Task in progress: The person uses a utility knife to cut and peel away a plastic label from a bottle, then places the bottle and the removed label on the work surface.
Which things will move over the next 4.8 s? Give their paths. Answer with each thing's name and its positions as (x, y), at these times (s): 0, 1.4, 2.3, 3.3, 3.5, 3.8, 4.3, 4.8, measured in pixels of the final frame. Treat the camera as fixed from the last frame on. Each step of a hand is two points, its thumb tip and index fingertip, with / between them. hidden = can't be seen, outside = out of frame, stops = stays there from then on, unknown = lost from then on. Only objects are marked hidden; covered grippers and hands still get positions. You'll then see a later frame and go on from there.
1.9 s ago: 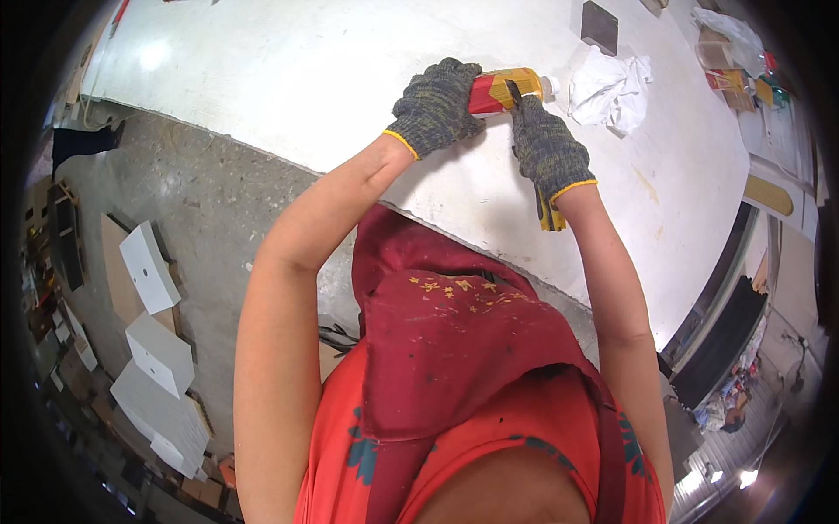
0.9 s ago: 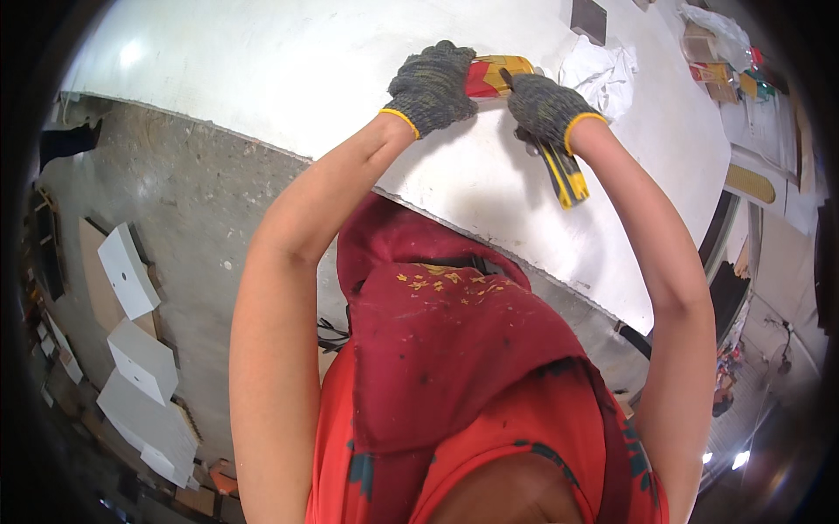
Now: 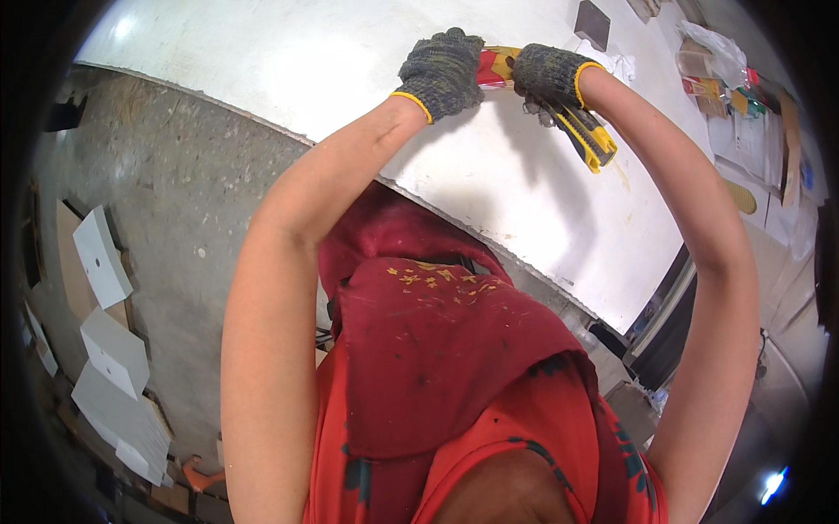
yellow and black utility knife: (574, 124) (502, 173) (517, 132) (524, 147) (532, 144) (508, 158) (484, 172) (503, 139)
left hand: (476, 88)/(473, 54) (477, 84)/(463, 47) (477, 88)/(475, 38) (476, 89)/(482, 45) (480, 81)/(477, 38) (479, 90)/(479, 40) (477, 68)/(456, 31) (467, 88)/(471, 26)
right hand: (517, 84)/(523, 93) (495, 119)/(500, 114) (505, 86)/(507, 69) (503, 90)/(509, 85) (503, 78)/(509, 73) (502, 102)/(510, 96) (478, 131)/(481, 131) (495, 105)/(500, 79)

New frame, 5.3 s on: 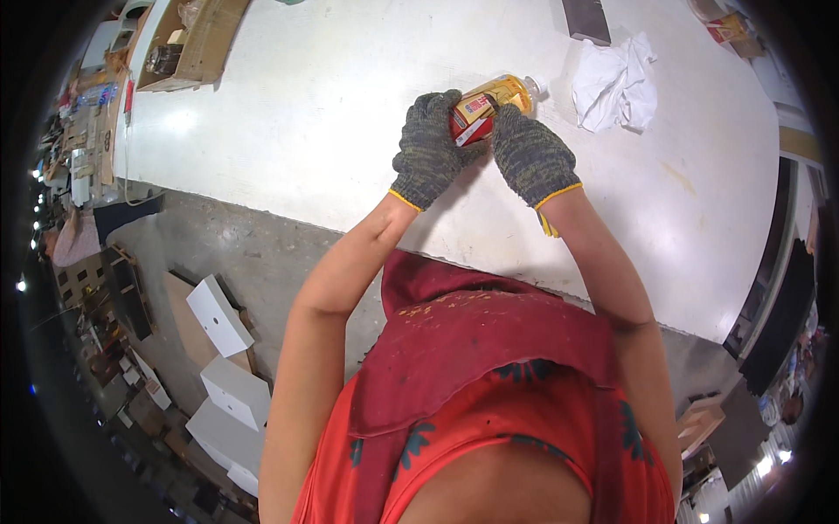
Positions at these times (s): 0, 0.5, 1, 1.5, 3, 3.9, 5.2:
yellow and black utility knife: (527, 183) (533, 200) (543, 196) (520, 170) (574, 187) (592, 182) (538, 183)
left hand: (485, 146)/(456, 97) (484, 147)/(462, 98) (481, 142)/(452, 89) (472, 130)/(445, 87) (479, 146)/(480, 120) (487, 147)/(485, 140) (474, 130)/(456, 90)
right hand: (499, 135)/(504, 122) (513, 166)/(522, 162) (520, 146)/(522, 131) (496, 136)/(501, 120) (541, 160)/(521, 119) (530, 137)/(531, 128) (510, 136)/(511, 117)

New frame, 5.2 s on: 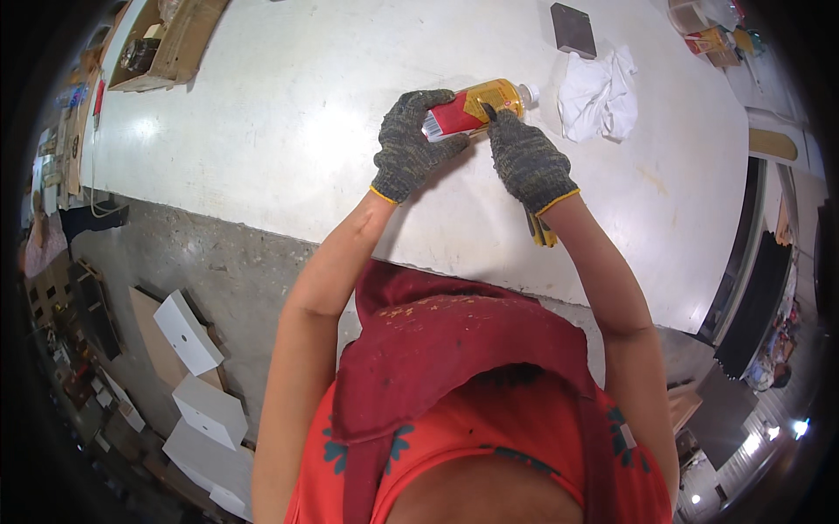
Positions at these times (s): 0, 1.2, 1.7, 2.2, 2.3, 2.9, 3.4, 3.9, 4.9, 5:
plastic bottle with red and gold label: (472, 110) (462, 92) (459, 85) (459, 86) (462, 87) (473, 95) (482, 107) (465, 94) (463, 101) (466, 101)
yellow and black utility knife: (524, 191) (555, 215) (520, 146) (506, 119) (508, 121) (522, 145) (521, 172) (532, 190) (531, 186) (540, 186)
left hand: (464, 139)/(448, 97) (427, 81)/(424, 68) (465, 120)/(436, 77) (461, 120)/(436, 79) (464, 120)/(439, 78) (470, 125)/(455, 89) (468, 138)/(463, 101) (461, 130)/(434, 80) (459, 140)/(457, 101) (458, 142)/(458, 106)
right hand: (499, 145)/(499, 126) (530, 168)/(532, 165) (500, 124)/(505, 106) (485, 106)/(488, 86) (487, 108)/(490, 89) (496, 125)/(504, 109) (508, 157)/(510, 143) (511, 148)/(516, 140) (487, 137)/(486, 136) (489, 140)/(488, 140)

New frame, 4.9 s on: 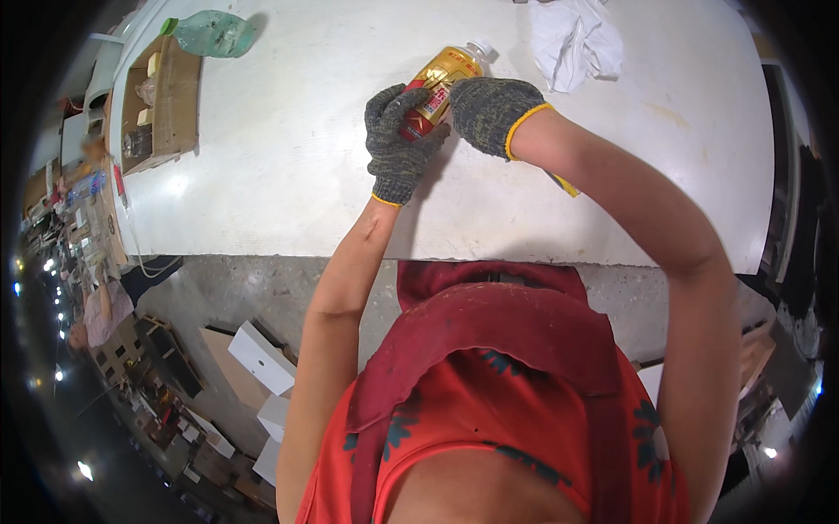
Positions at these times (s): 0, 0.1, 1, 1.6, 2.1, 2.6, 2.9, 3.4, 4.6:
plastic bottle with red and gold label: (435, 90) (438, 90) (447, 83) (445, 73) (457, 74) (460, 81) (458, 73) (463, 74) (469, 54)
yellow and black utility knife: (531, 155) (540, 152) (523, 136) (544, 120) (558, 144) (549, 145) (529, 140) (542, 147) (537, 134)
left hand: (447, 129)/(427, 94) (447, 131)/(430, 98) (447, 120)/(413, 71) (445, 112)/(415, 75) (454, 112)/(427, 79) (451, 107)/(425, 76) (450, 97)/(422, 70) (465, 115)/(439, 49) (444, 86)/(439, 51)
right hand: (469, 119)/(471, 117) (472, 121)/(474, 120) (492, 121)/(491, 108) (497, 103)/(498, 97) (527, 126)/(509, 109) (512, 124)/(502, 103) (486, 111)/(493, 103) (510, 126)/(497, 109) (492, 102)/(501, 98)

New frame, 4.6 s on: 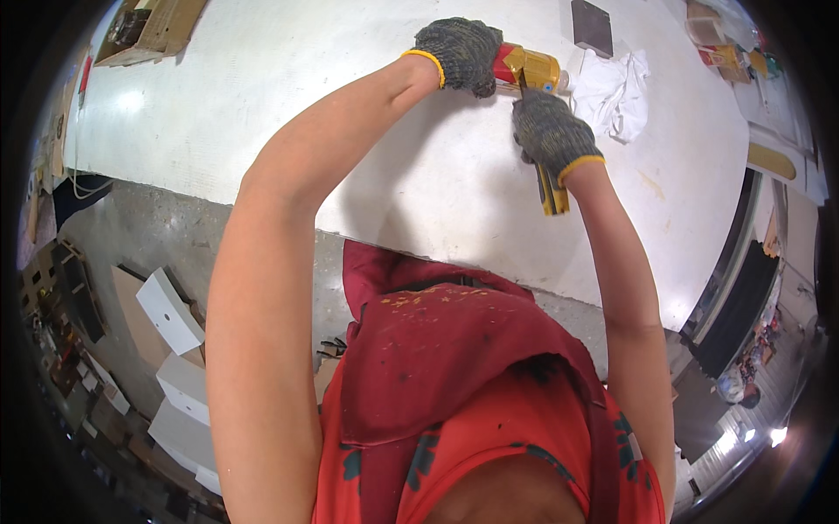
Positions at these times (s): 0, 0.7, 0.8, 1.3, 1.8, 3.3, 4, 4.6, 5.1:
plastic bottle with red and gold label: (514, 68) (512, 73) (514, 71) (508, 80) (506, 76) (507, 78) (492, 64) stops
yellow and black utility knife: (544, 164) (525, 178) (524, 158) (540, 163) (545, 176) (532, 167) (533, 159) (522, 140) (522, 138)
left hand: (477, 86)/(486, 52) (480, 94)/(481, 58) (484, 97)/(480, 61) (479, 115)/(502, 58) (475, 101)/(481, 62) (482, 115)/(493, 48) (466, 100)/(461, 62) stops
right hand: (515, 120)/(522, 118) (509, 134)/(515, 131) (506, 123)/(509, 118) (502, 120)/(503, 119) (528, 156)/(525, 137) (503, 124)/(501, 119) (510, 131)/(513, 122) (506, 121)/(507, 89) (500, 106)/(503, 97)

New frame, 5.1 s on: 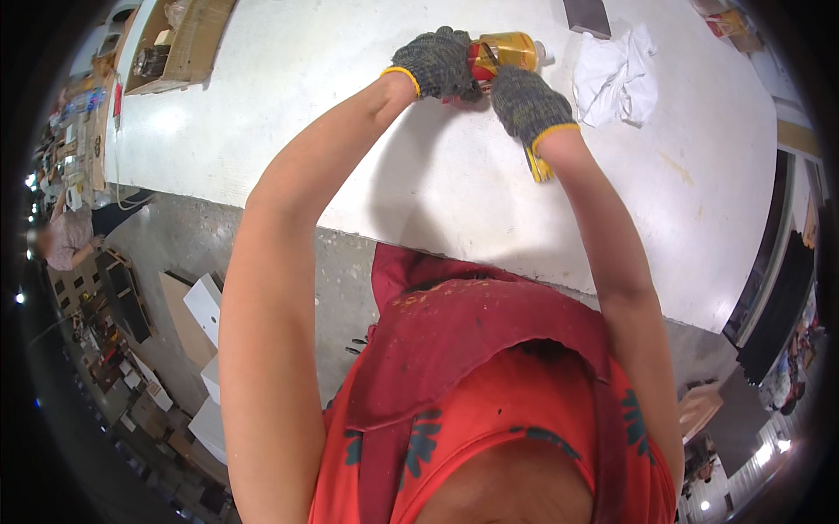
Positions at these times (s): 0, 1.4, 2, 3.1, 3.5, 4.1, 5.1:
plastic bottle with red and gold label: (490, 58) (488, 61) (472, 75) (542, 173) (545, 170) (535, 168) (509, 158)
yellow and black utility knife: (526, 131) (516, 142) (527, 170) (595, 246) stops
left hand: (469, 101)/(461, 66) (478, 101)/(451, 62) (461, 126)/(445, 75) (504, 237)/(505, 119) (524, 223)/(510, 121) (508, 224)/(495, 132) (486, 192)/(462, 121)
right hand: (503, 101)/(507, 92) (495, 115)/(498, 108) (507, 139)/(500, 146) (600, 179)/(586, 127) (611, 183)/(599, 143) (549, 170)/(574, 128) (588, 144)/(573, 106)

